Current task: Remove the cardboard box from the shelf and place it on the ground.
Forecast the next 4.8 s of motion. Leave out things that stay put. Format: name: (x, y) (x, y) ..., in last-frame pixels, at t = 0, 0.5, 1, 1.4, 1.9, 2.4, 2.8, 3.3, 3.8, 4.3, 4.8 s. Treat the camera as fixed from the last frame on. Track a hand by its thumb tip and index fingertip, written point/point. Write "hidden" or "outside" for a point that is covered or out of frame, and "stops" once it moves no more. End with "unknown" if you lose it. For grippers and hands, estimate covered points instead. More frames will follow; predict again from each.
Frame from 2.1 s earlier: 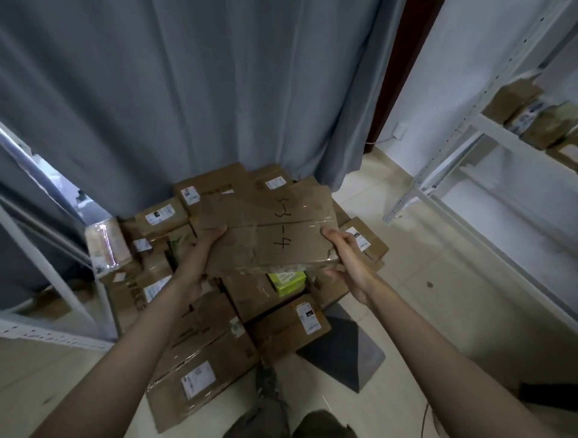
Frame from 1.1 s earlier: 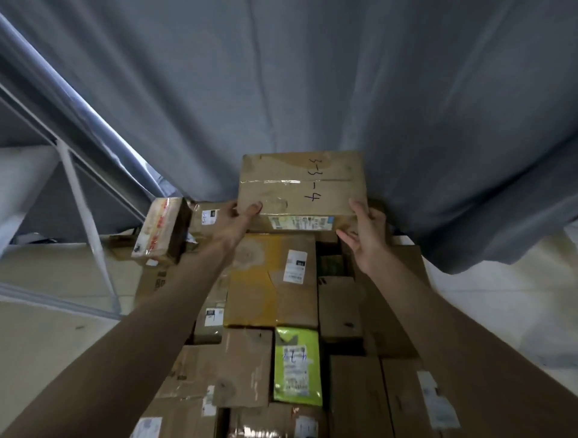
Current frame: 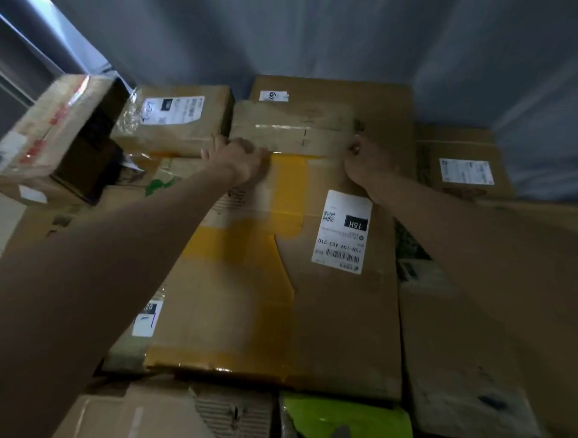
cardboard box marked 3-3-4: (294, 129) (284, 117) (284, 117) (284, 117) (284, 117) hidden hidden hidden hidden hidden hidden
left hand: (264, 143)/(248, 143) (224, 95)/(216, 104) unknown
right hand: (350, 149)/(346, 148) (353, 130)/(351, 123) unknown

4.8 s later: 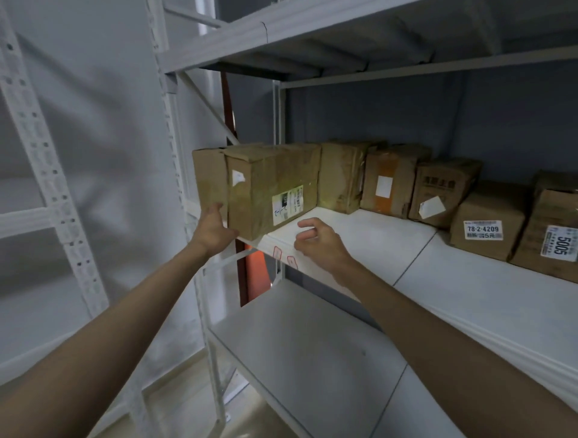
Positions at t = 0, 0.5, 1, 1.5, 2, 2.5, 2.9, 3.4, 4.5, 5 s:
yellow-taped cardboard box marked 2-1-2: (271, 188) (281, 195) (347, 206) (441, 245) outside outside hidden hidden hidden hidden
left hand: (237, 231)/(220, 203) (245, 235)/(255, 221) (345, 258)/(356, 254) (400, 248)/(342, 214) (471, 261)/(455, 270) outside outside unknown
right hand: (297, 242)/(299, 226) (281, 233)/(296, 207) (359, 243)/(400, 218) (556, 320)/(563, 257) outside unknown

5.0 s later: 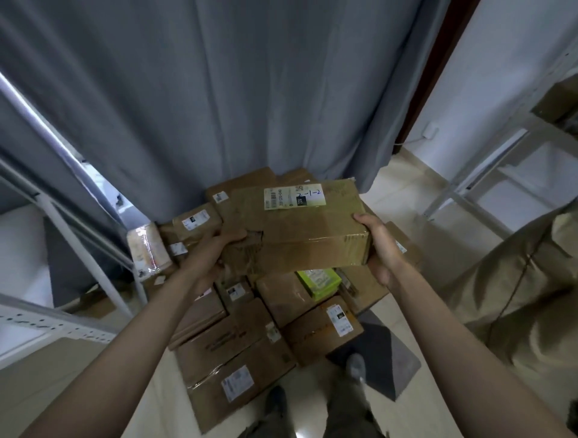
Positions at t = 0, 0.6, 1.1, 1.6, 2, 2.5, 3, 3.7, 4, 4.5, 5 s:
yellow-taped cardboard box marked 2-1-2: (294, 226) (349, 168) (357, 173) (355, 199) (353, 209) (349, 208) (349, 208) hidden hidden hidden hidden
left hand: (249, 231)/(249, 228) (321, 182)/(314, 183) (340, 187)/(330, 185) (332, 189)/(331, 182) (336, 206)/(333, 192) (337, 213)/(330, 204) (297, 203)/(286, 194) outside outside unknown
right hand: (353, 215)/(348, 215) (382, 157)/(380, 157) (384, 175)/(381, 175) (361, 222)/(359, 225) (357, 230)/(353, 235) (360, 213)/(359, 218) (326, 188)/(322, 185) (19, 369)/outside outside unknown

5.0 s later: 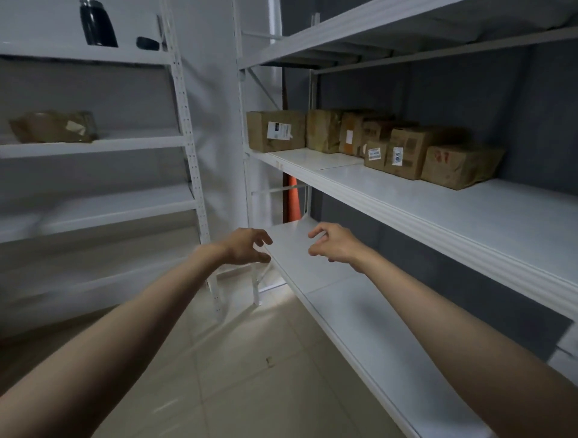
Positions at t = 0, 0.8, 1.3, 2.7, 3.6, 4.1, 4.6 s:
cardboard box marked 3-1-2: (275, 130) (275, 130) (275, 130) (288, 137) (309, 146) (382, 227) outside
left hand: (269, 259)/(270, 243) (239, 177)/(241, 170) (242, 160)/(242, 154) (268, 136)/(268, 142) (273, 137)/(294, 147) (331, 227)/(358, 247) (548, 414)/outside
right hand: (310, 249)/(309, 236) (265, 174)/(269, 164) (266, 153)/(270, 147) (303, 133)/(304, 139) (324, 163)/(318, 155) (375, 304)/(408, 316) unknown

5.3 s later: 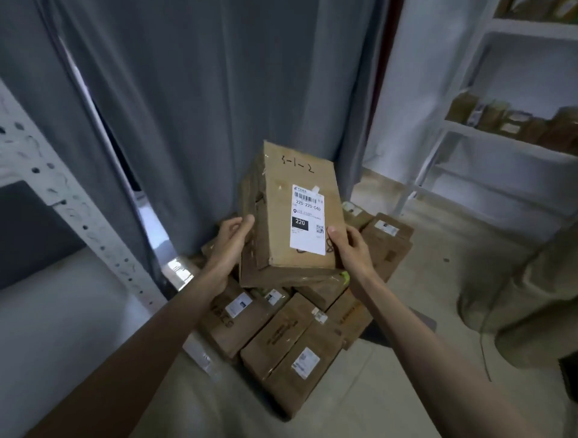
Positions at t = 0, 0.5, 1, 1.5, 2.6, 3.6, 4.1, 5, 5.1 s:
cardboard box marked 3-1-2: (289, 215) (241, 250) (231, 264) (225, 294) (228, 308) stops
left hand: (253, 215)/(247, 218) (225, 251)/(222, 260) (215, 265)/(217, 274) (218, 301)/(218, 308) (226, 308)/(218, 309) (148, 308)/(135, 304) outside outside outside
right hand: (330, 227)/(335, 226) (269, 248)/(274, 245) (253, 266)/(256, 266) (241, 289)/(245, 283) (251, 295)/(246, 288) (186, 260)/(171, 249) outside outside outside

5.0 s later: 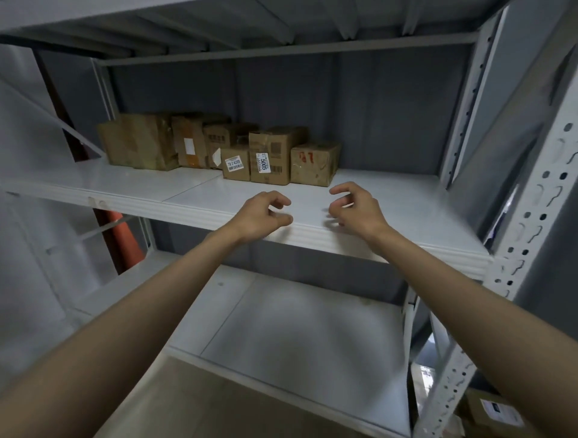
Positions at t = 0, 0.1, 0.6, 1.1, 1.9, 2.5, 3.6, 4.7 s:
small cardboard box with red markings: (315, 163) (315, 163) (314, 163) (319, 161) (331, 163) (342, 152) (571, 429) outside
left hand: (293, 215)/(292, 202) (297, 208)/(295, 194) (309, 190)/(304, 179) (306, 183)/(294, 176) (331, 166)/(317, 150) (341, 158)/(307, 146) outside outside
right hand: (332, 209)/(331, 192) (331, 200)/(333, 184) (323, 172)/(334, 144) (328, 166)/(336, 152) (359, 150)/(357, 162) (360, 165)/(373, 152) outside outside

